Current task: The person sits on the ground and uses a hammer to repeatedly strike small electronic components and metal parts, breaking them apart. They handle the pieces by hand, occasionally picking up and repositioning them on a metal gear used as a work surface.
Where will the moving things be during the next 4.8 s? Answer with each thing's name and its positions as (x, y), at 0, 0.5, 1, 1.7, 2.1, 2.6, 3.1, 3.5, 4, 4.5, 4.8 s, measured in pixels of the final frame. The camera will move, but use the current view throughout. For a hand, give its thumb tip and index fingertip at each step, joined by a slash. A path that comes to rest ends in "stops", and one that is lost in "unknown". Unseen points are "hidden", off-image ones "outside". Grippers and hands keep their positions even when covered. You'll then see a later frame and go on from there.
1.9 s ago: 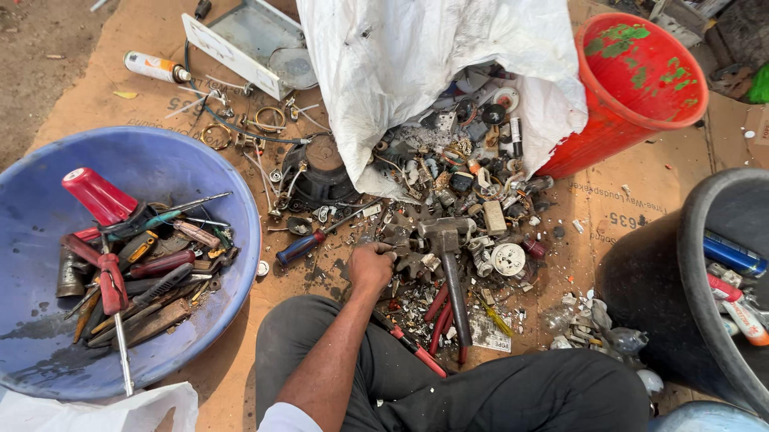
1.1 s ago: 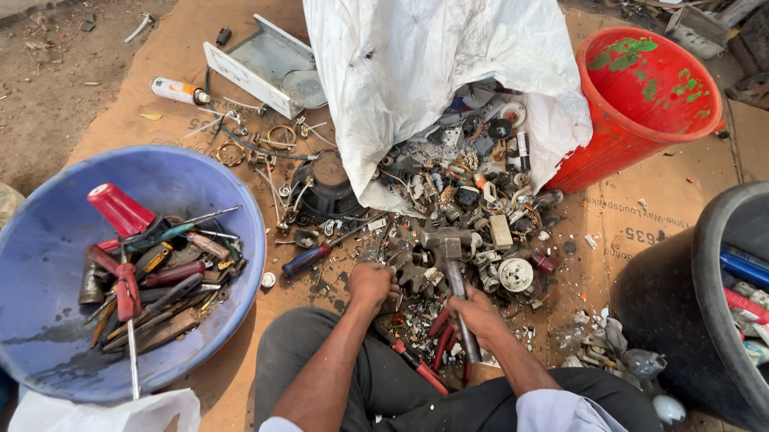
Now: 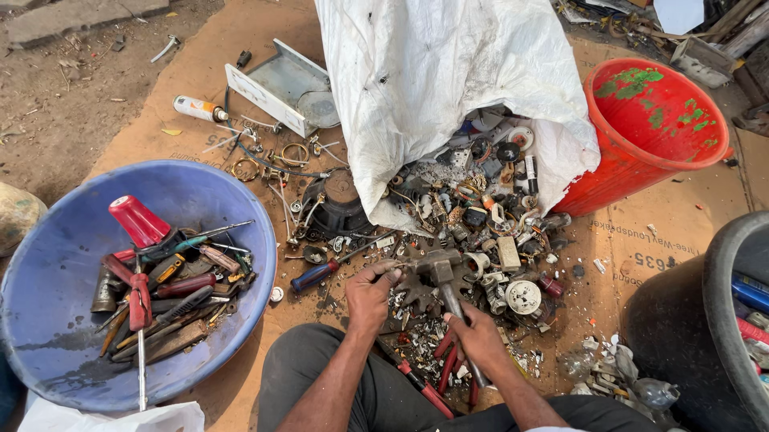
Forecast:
metal hammer: (449, 294) (446, 298) (450, 296) (456, 301) (470, 305) stops
red-handled pliers: (447, 341) (447, 341) (447, 341) (447, 341) (454, 341) (459, 388) (440, 366) (440, 365) (442, 361) (467, 352) (452, 356)
small dark metal component: (400, 266) (424, 285) (440, 310) (422, 315) (414, 308) (410, 296) (418, 305) (418, 304) (419, 303) (401, 295) (407, 296)
left hand: (394, 273)/(395, 263) (411, 288)/(413, 278) (426, 311)/(432, 303) (423, 316)/(428, 314) (419, 310)/(422, 312) (412, 299)/(419, 305) (409, 300)/(415, 306) (410, 302)/(416, 306) (410, 303)/(416, 305) (404, 296)/(410, 294) (405, 293)/(414, 293)
right hand: (449, 319)/(453, 302) (453, 302)/(447, 290) (452, 308)/(450, 300) (457, 353)/(452, 342) (453, 363)/(466, 356) (465, 413)/(458, 384) (448, 415)/(438, 384) (447, 417)/(439, 392) (448, 411)/(453, 402) (468, 396)/(471, 377) (459, 405)/(451, 382)

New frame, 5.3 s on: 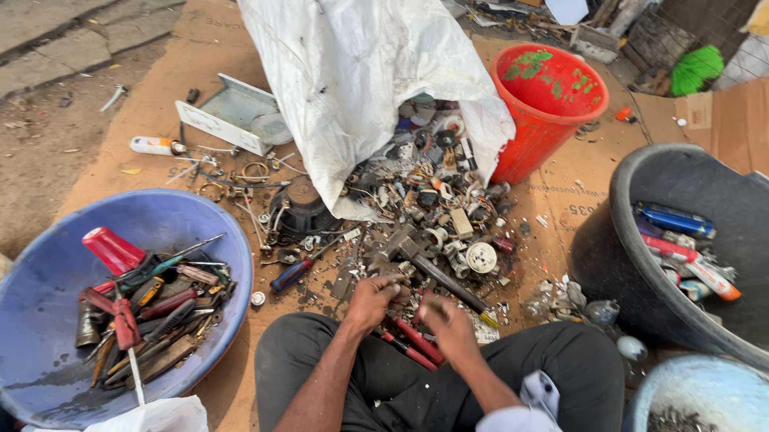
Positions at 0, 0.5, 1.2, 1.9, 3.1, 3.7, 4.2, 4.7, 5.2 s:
metal hammer: (428, 266) (428, 266) (428, 266) (428, 266) (419, 268) (411, 273) (411, 269) (416, 271) (409, 274)
small dark metal component: (402, 283) (401, 280) (422, 303) (416, 296) (370, 276) stops
left hand: (396, 287)/(405, 277) (398, 283)/(408, 280) (419, 310)/(425, 316) (409, 290)/(411, 300) (370, 278)/(373, 280) stops
right hand: (422, 317)/(422, 306) (554, 330)/(559, 320) (430, 302)/(428, 294) (427, 304)/(425, 308) (423, 292)/(433, 299) (417, 300)/(425, 293) (422, 296)/(431, 274) (418, 296)/(429, 278) (418, 299)/(426, 281)

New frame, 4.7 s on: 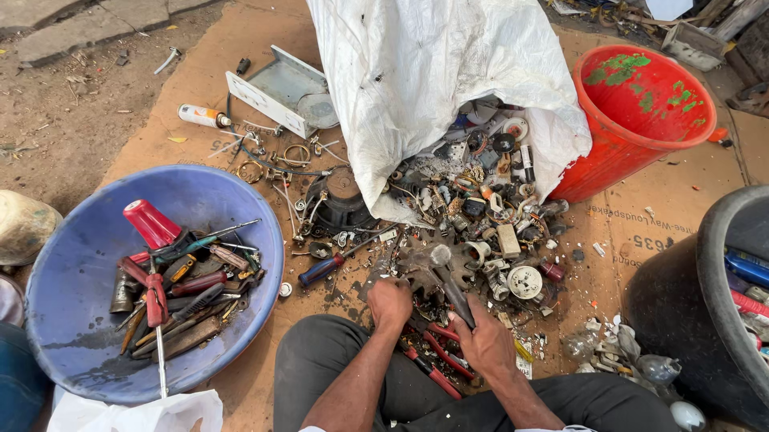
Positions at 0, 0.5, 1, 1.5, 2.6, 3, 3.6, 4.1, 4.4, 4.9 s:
metal hammer: (452, 288) (444, 289) (469, 291) (465, 291) (465, 291) (465, 291) (465, 291) (462, 291) (465, 287) (453, 290)
small dark metal component: (405, 280) (403, 283) (422, 283) (456, 307) (473, 343) (478, 341) (422, 315) (402, 283) stops
left hand: (400, 289)/(403, 286) (402, 287)/(403, 284) (427, 287)/(429, 298) (448, 307)/(447, 322) (468, 345)/(473, 357) (474, 357)/(475, 366) (425, 316)/(430, 324) (399, 290)/(403, 280) (396, 286)/(398, 282) (396, 288)/(399, 287)
right hand: (452, 318)/(466, 299) (452, 320)/(462, 301) (467, 298)/(477, 283) (465, 300)/(459, 301) (485, 321)/(483, 322) (492, 322)/(489, 321) (500, 328)/(506, 316) (456, 323)/(472, 303) (455, 303)/(451, 295) (449, 314)/(458, 299)

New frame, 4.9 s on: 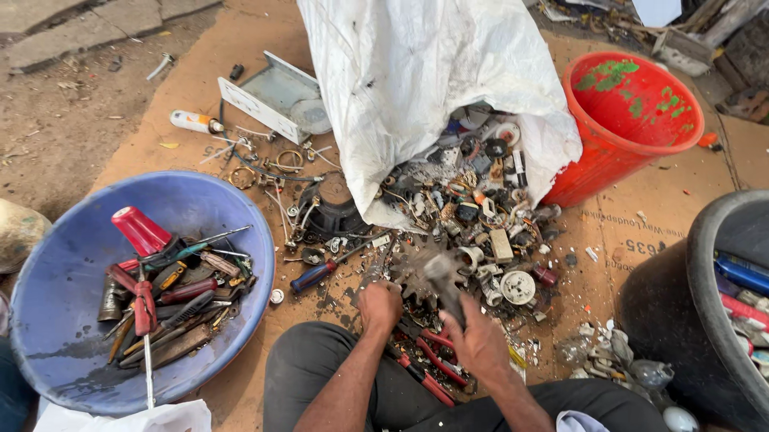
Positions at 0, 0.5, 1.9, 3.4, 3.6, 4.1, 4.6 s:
metal hammer: (448, 292) (455, 298) (444, 282) (441, 288) (447, 291) (429, 290) (433, 290)

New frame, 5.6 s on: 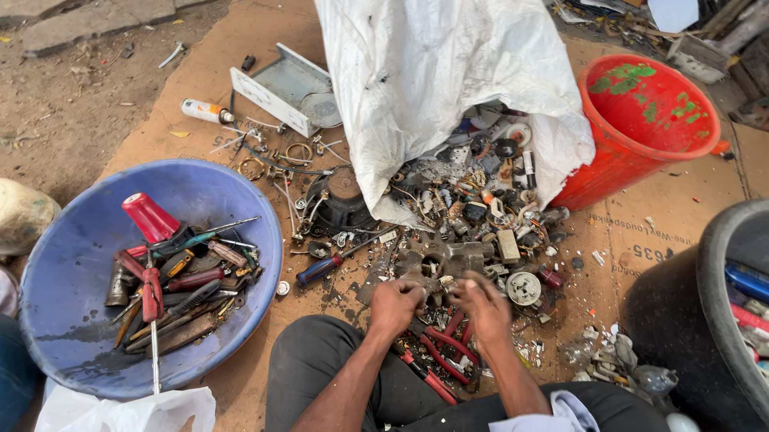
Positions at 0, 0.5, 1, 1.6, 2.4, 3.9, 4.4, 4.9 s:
small dark metal component: (425, 288) (438, 310) (442, 345) (421, 346) (442, 355) (428, 319) (399, 290) (401, 289)
left hand: (419, 292)/(424, 291) (430, 312)/(432, 317) (430, 336)/(441, 351) (411, 333)/(414, 352) (440, 350)/(445, 372) (423, 319)/(431, 334) (398, 300)/(404, 301) (400, 292)/(406, 299)
right hand: (470, 287)/(465, 278) (458, 297)/(445, 297) (460, 329)/(451, 329) (491, 347)/(477, 342) outside (473, 330)/(477, 314) (464, 312)/(469, 308) (463, 312)/(471, 303)

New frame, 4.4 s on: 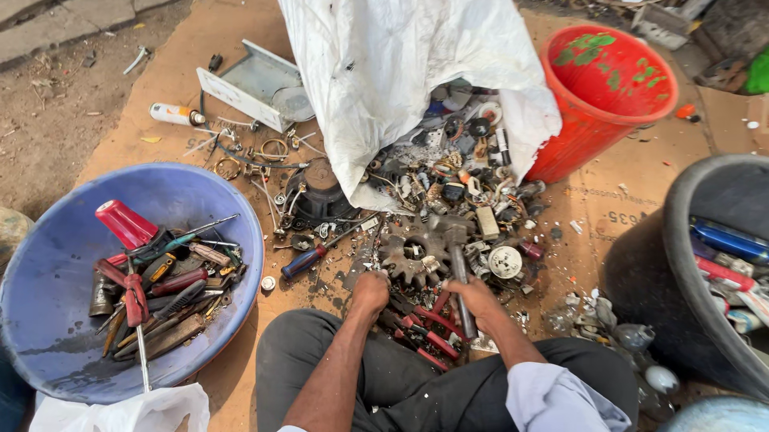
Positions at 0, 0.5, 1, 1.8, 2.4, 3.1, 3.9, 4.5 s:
metal hammer: (459, 265) (447, 258) (426, 272) (430, 273) (410, 282) stops
small dark metal component: (383, 272) (385, 271) (386, 270) (384, 267) (433, 295) hidden hidden hidden
small white electrical component: hidden hidden hidden hidden hidden hidden (423, 267) (464, 307)
left hand: (383, 282)/(389, 282) (384, 274)/(390, 280) (382, 279)/(387, 284) (382, 267)/(386, 275) (431, 299)/(426, 299) (438, 265)/(429, 244) (410, 262)/(420, 253) (453, 313)/(463, 293)
right hand: (445, 286)/(450, 282) (443, 284)/(450, 275) (439, 299)/(443, 267) (431, 302)/(434, 282) (443, 292)/(435, 289) outside outside (472, 328)/(480, 299)

